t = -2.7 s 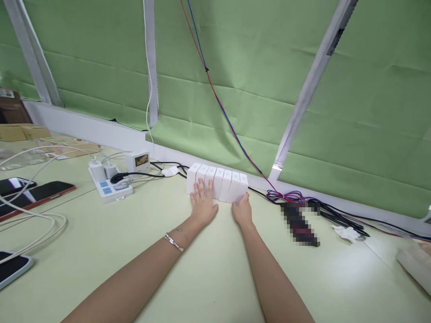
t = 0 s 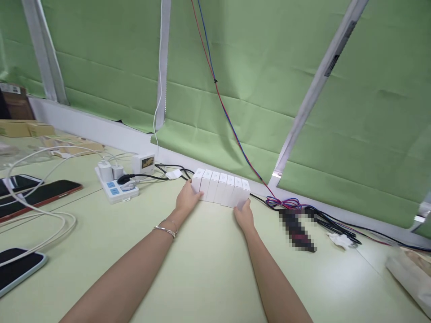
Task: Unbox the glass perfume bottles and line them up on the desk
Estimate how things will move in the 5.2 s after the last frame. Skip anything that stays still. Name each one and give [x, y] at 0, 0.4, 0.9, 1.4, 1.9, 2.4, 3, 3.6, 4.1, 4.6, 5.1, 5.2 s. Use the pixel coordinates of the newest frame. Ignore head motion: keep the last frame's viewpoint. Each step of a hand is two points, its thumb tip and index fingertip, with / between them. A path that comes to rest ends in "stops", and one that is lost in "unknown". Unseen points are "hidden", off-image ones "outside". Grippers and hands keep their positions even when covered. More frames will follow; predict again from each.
white perfume carton: [197, 180] [190, 193] [219, 236] [239, 241] [228, 242] [237, 244] [234, 246] [244, 249] [233, 256] [255, 248] [282, 230] [266, 234]
white cardboard insert: hidden hidden hidden hidden hidden hidden hidden [261, 249] [224, 277] [231, 265] [217, 261] [215, 258]
left hand: [201, 192]/[193, 181] [189, 210]/[184, 196] [218, 226]/[213, 205] [234, 220]/[232, 225] [221, 225]/[229, 235] [226, 248]/[229, 239] [232, 239]/[233, 240] [232, 236]/[231, 242] [215, 253]/[225, 247] [220, 250]/[219, 236] [208, 249]/[211, 237] [207, 249]/[213, 236]
right hand: [237, 207]/[245, 197] [245, 230]/[251, 218] [219, 270]/[232, 234] unknown

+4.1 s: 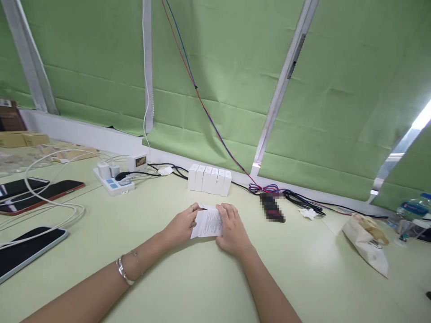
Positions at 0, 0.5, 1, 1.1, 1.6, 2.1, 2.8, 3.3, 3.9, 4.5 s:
white perfume carton: [209, 223] [229, 219] [252, 206] [240, 209] stops
white cardboard insert: [194, 224] [198, 216] [190, 216] [189, 215] [187, 215] [188, 233] [174, 256] stops
round glass perfume bottle: hidden hidden hidden hidden hidden [205, 223] [200, 227] [200, 230] stops
small clear perfume cap: hidden hidden hidden hidden hidden [192, 225] [188, 222] [197, 212] [199, 211] [176, 205]
left hand: [198, 224]/[206, 220] [200, 220]/[201, 212] [191, 221]/[194, 214] [190, 221]/[197, 213] [192, 222]/[201, 214] [200, 235]/[202, 215] [194, 229]/[195, 225] [199, 216]/[203, 215] [200, 215]/[205, 208] [177, 209]/[179, 205]
right hand: [222, 235]/[216, 207] [237, 231]/[230, 205] [242, 218]/[257, 203] [234, 219]/[249, 205] [210, 227]/[219, 207] [210, 232]/[212, 231] [200, 236]/[199, 215] [188, 244]/[204, 214] [192, 236]/[198, 225] [196, 238]/[197, 226]

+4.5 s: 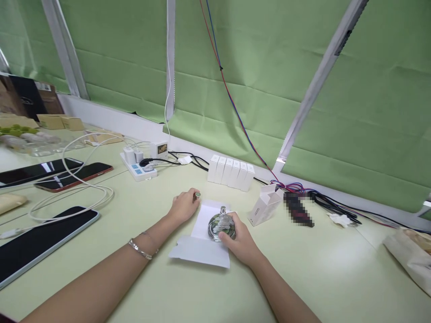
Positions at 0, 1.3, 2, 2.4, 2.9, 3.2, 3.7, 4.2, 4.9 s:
white cardboard insert: [201, 243] [182, 242] [170, 220] [175, 202] [173, 198] [172, 198] [152, 195] stops
round glass perfume bottle: [222, 226] [237, 211] [229, 216] [228, 216] [228, 216] [228, 216] [220, 222] [223, 224] [228, 227]
left hand: [198, 199]/[199, 194] [170, 225]/[185, 221] [175, 225]/[181, 206] [180, 197]/[185, 188] [178, 193]/[187, 187] [187, 196]/[185, 185] [214, 201]/[218, 200] [230, 231]/[229, 217] [233, 238]/[227, 223]
right hand: [221, 233]/[221, 220] [237, 211]/[241, 210] [230, 222]/[232, 215] [229, 222]/[232, 216] [228, 222]/[231, 215] [228, 222]/[230, 216] [221, 227]/[223, 219] [231, 219]/[227, 211] [264, 156]/[257, 168]

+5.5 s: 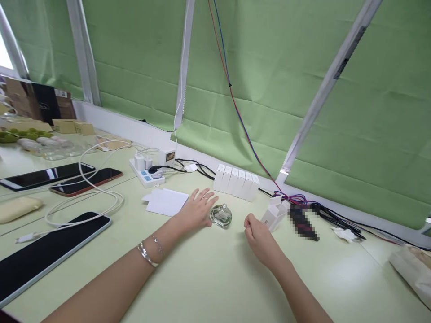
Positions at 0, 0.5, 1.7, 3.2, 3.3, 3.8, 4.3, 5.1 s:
round glass perfume bottle: [221, 215] [219, 213] [197, 191] [194, 189] [194, 188] [193, 187] stops
left hand: [212, 222]/[219, 200] [207, 208]/[206, 203] [182, 191]/[186, 181] [181, 191]/[182, 186] [182, 191]/[182, 186] [184, 193]/[186, 190] stops
right hand: [251, 227]/[248, 230] [220, 217]/[227, 219] [199, 196]/[203, 195] [196, 196]/[200, 189] [195, 195]/[199, 191] [204, 192]/[201, 183] [194, 196]/[191, 193] [192, 199]/[188, 197]

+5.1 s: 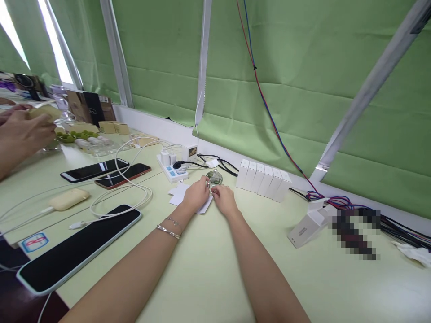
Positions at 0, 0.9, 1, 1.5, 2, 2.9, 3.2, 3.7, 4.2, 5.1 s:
white perfume carton: [308, 226] [308, 226] [308, 226] [308, 226] [308, 226] [308, 226] [308, 226] [308, 226] [284, 219] [281, 223]
small clear perfume cap: [212, 190] [212, 188] [212, 188] [212, 189] [212, 189] [209, 187] [208, 185] [208, 183] stops
left hand: [206, 187]/[208, 182] [207, 186]/[208, 182] [206, 186]/[208, 182] [206, 186]/[209, 182] [206, 187]/[209, 182] [206, 187]/[209, 182] [207, 186]/[209, 181] [210, 183]/[213, 178] [266, 242]/[265, 228] [264, 213]/[265, 223]
right hand: [214, 193]/[211, 191] [217, 190]/[213, 188] [217, 190]/[212, 187] [216, 192]/[210, 190] [217, 193]/[212, 191] [214, 194]/[206, 189] [218, 190]/[209, 184] [330, 218]/[346, 207] [283, 232]/[282, 216] [280, 235]/[278, 214]

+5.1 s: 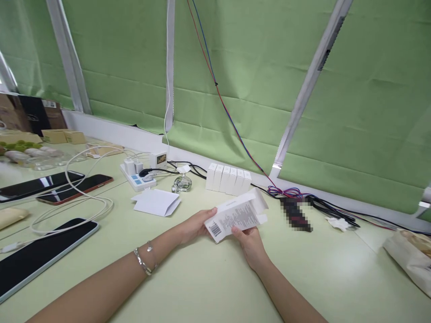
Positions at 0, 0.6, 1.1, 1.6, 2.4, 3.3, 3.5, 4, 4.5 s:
left hand: [220, 209]/[224, 218] [220, 212]/[217, 208] [219, 216]/[217, 210] [217, 214]/[223, 211] [222, 230]/[228, 228] [222, 230]/[228, 229] [222, 227]/[225, 228] stops
right hand: [233, 226]/[236, 210] [236, 228]/[231, 213] [245, 223]/[237, 212] [238, 221]/[235, 216] [236, 224]/[235, 215] [235, 223]/[233, 218] stops

